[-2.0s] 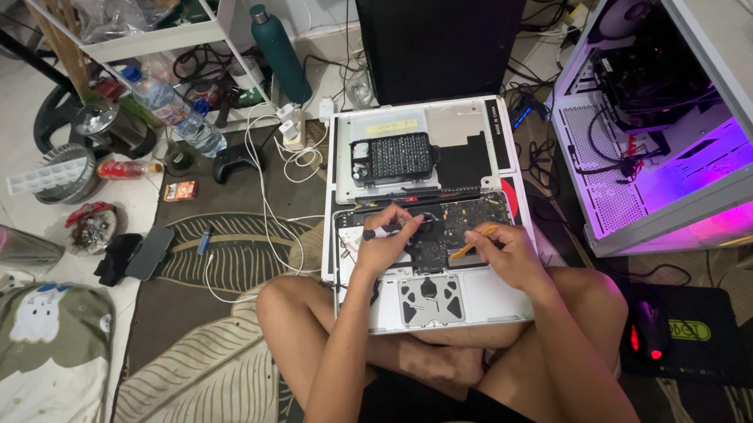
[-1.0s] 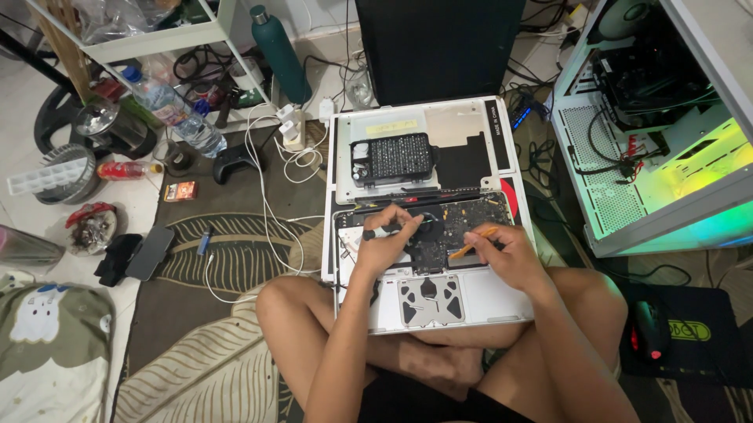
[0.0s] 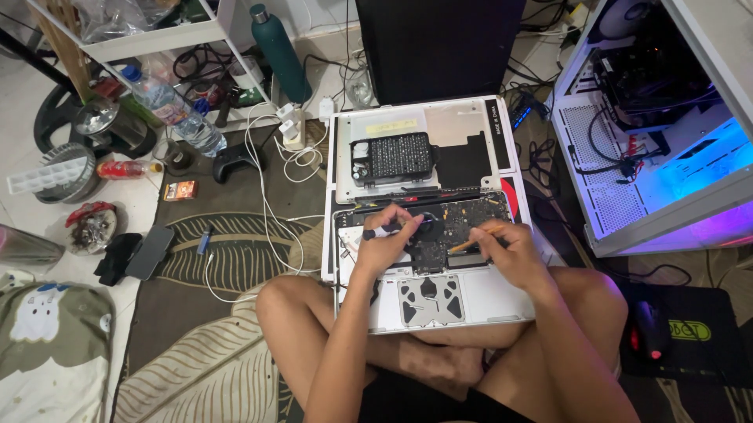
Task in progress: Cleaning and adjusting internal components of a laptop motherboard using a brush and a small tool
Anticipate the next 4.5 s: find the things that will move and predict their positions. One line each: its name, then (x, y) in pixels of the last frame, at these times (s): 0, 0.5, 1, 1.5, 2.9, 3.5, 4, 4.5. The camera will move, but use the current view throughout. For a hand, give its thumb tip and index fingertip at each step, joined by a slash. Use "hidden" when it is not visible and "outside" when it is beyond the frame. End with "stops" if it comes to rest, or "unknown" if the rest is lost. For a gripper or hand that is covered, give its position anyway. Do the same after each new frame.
small orange-handled brush: (471, 243) (470, 238) (470, 240) (470, 240) (472, 245) (464, 239) (455, 243) (448, 251)
left hand: (420, 222)/(413, 225) (419, 221)/(413, 225) (419, 220)/(413, 225) (420, 221)/(413, 224) (420, 220)/(413, 225) (419, 220)/(413, 224) (399, 207)/(399, 217) (398, 209)/(399, 218)
right hand: (473, 233)/(476, 251) (475, 230)/(475, 248) (474, 233)/(473, 245) (474, 233)/(473, 247) (471, 236)/(472, 250) (466, 238)/(463, 248) (457, 244)/(454, 250) (448, 252)/(444, 257)

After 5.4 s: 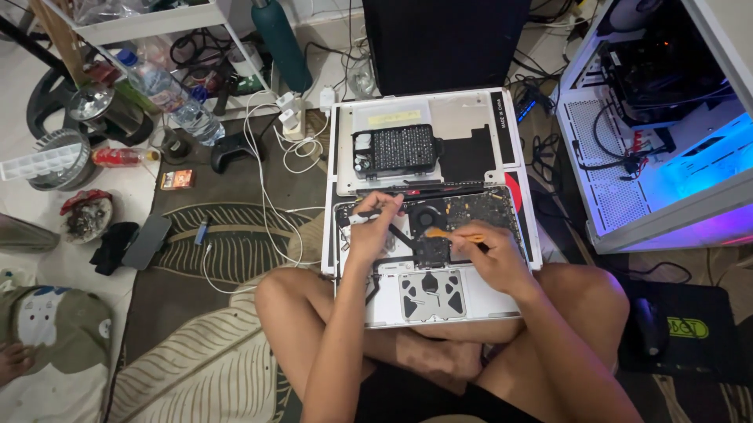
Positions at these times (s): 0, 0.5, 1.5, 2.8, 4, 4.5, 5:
right hand: (455, 240)/(452, 250) (456, 238)/(455, 251) (459, 238)/(460, 253) (462, 233)/(463, 245) (467, 230)/(467, 247) stops

